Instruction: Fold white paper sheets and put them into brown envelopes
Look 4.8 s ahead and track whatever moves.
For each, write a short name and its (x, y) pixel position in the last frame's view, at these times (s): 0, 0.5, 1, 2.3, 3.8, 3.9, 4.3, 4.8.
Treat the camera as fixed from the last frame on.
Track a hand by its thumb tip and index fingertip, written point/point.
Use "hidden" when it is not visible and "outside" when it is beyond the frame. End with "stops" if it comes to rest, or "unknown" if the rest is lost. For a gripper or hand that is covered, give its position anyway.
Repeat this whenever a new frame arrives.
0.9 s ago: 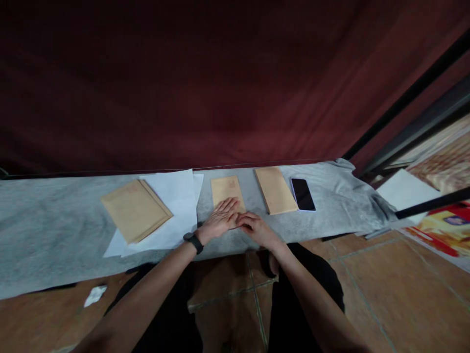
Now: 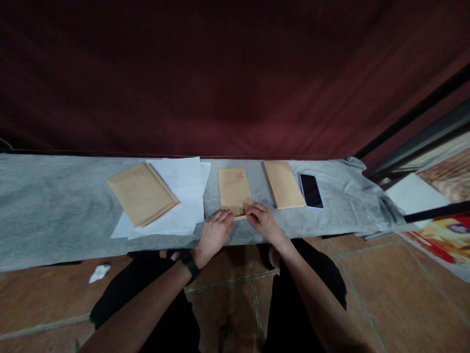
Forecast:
brown envelope: (236, 193) (235, 193) (235, 193) (236, 193) (236, 192) (237, 191) (248, 180) (239, 191)
left hand: (232, 221)/(235, 218) (233, 218)/(234, 220) (231, 226)/(239, 222) (251, 191)/(247, 180) (230, 216)/(227, 211) (237, 215)/(233, 213) (243, 205)/(241, 203) (239, 209)/(234, 213)
right hand: (248, 216)/(245, 218) (248, 216)/(245, 217) (248, 215)/(243, 214) (238, 235)/(238, 219) (235, 224)/(244, 208) (237, 221)/(245, 207) (258, 202)/(250, 207) (250, 209)/(240, 221)

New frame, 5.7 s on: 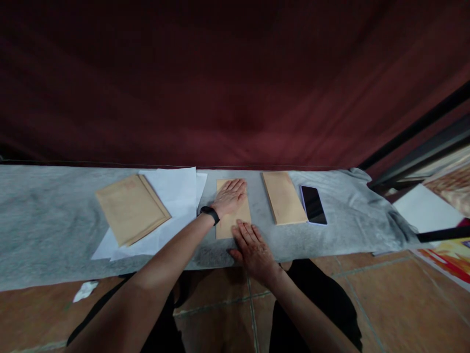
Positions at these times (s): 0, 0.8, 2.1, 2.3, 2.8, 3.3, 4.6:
left hand: (244, 195)/(245, 185) (245, 235)/(251, 220) (250, 266)/(250, 237) (250, 268)/(250, 237) (245, 260)/(240, 232) (230, 229)/(232, 209) (248, 216)/(244, 201)
right hand: (231, 252)/(232, 229) (253, 233)/(245, 233) (236, 210)/(236, 198) (236, 206)/(239, 193) (240, 206)/(246, 193) (231, 223)/(233, 208) (241, 224)/(242, 209)

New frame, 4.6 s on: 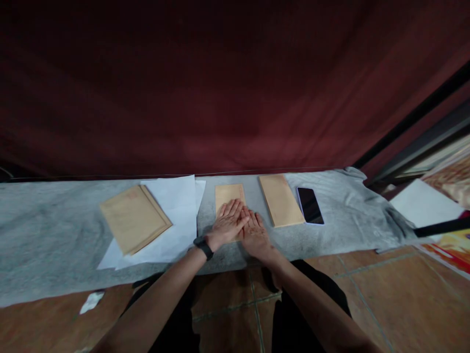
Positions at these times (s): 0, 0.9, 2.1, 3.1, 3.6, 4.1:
left hand: (246, 219)/(242, 205) (246, 264)/(240, 233) (238, 241)/(239, 225) (228, 224)/(231, 232) (248, 255)/(243, 228) (239, 254)/(237, 229)
right hand: (240, 228)/(240, 213) (236, 237)/(236, 218) (250, 226)/(246, 220) (236, 223)/(236, 223) (240, 224)/(242, 216) (234, 239)/(232, 224)

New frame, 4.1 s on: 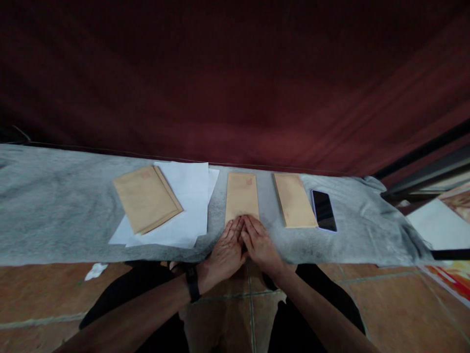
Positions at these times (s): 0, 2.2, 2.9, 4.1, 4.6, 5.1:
left hand: (247, 248)/(247, 224) (251, 246)/(251, 224) (241, 215)/(245, 200) (244, 246)/(246, 224) (237, 245)/(233, 223) (233, 223)/(227, 209)

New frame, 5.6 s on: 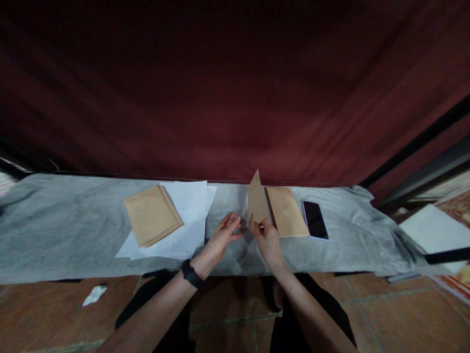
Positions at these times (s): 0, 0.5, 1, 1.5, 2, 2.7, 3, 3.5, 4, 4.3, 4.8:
brown envelope: (257, 201) (243, 212) (240, 216) stops
left hand: (239, 219)/(238, 215) (237, 232)/(235, 226) (228, 239)/(226, 224) (247, 235)/(252, 225) (252, 207)/(254, 199) (246, 263)/(245, 237) (242, 274)/(237, 242) (240, 278)/(238, 245) (241, 277)/(236, 244) (239, 279)/(233, 244) (239, 279)/(232, 243)
right hand: (254, 223)/(253, 227) (243, 236)/(237, 246) (247, 240)/(243, 243) (251, 241)/(246, 232) (250, 239)/(247, 240) (247, 242)/(248, 241) (253, 241)/(254, 242) (252, 240)/(250, 239) (237, 263)/(236, 245) (244, 262)/(244, 244) (251, 257)/(252, 243)

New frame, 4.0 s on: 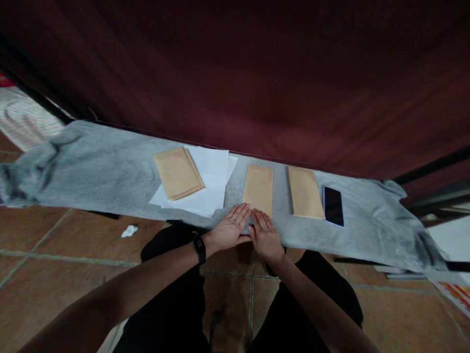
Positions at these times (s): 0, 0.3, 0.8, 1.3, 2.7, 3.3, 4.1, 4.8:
right hand: (250, 228)/(251, 213) (257, 228)/(258, 214) (264, 226)/(266, 214) (264, 226)/(265, 213) (261, 217)/(256, 206) (251, 224)/(248, 212) (257, 229)/(257, 215) (255, 226)/(256, 212)

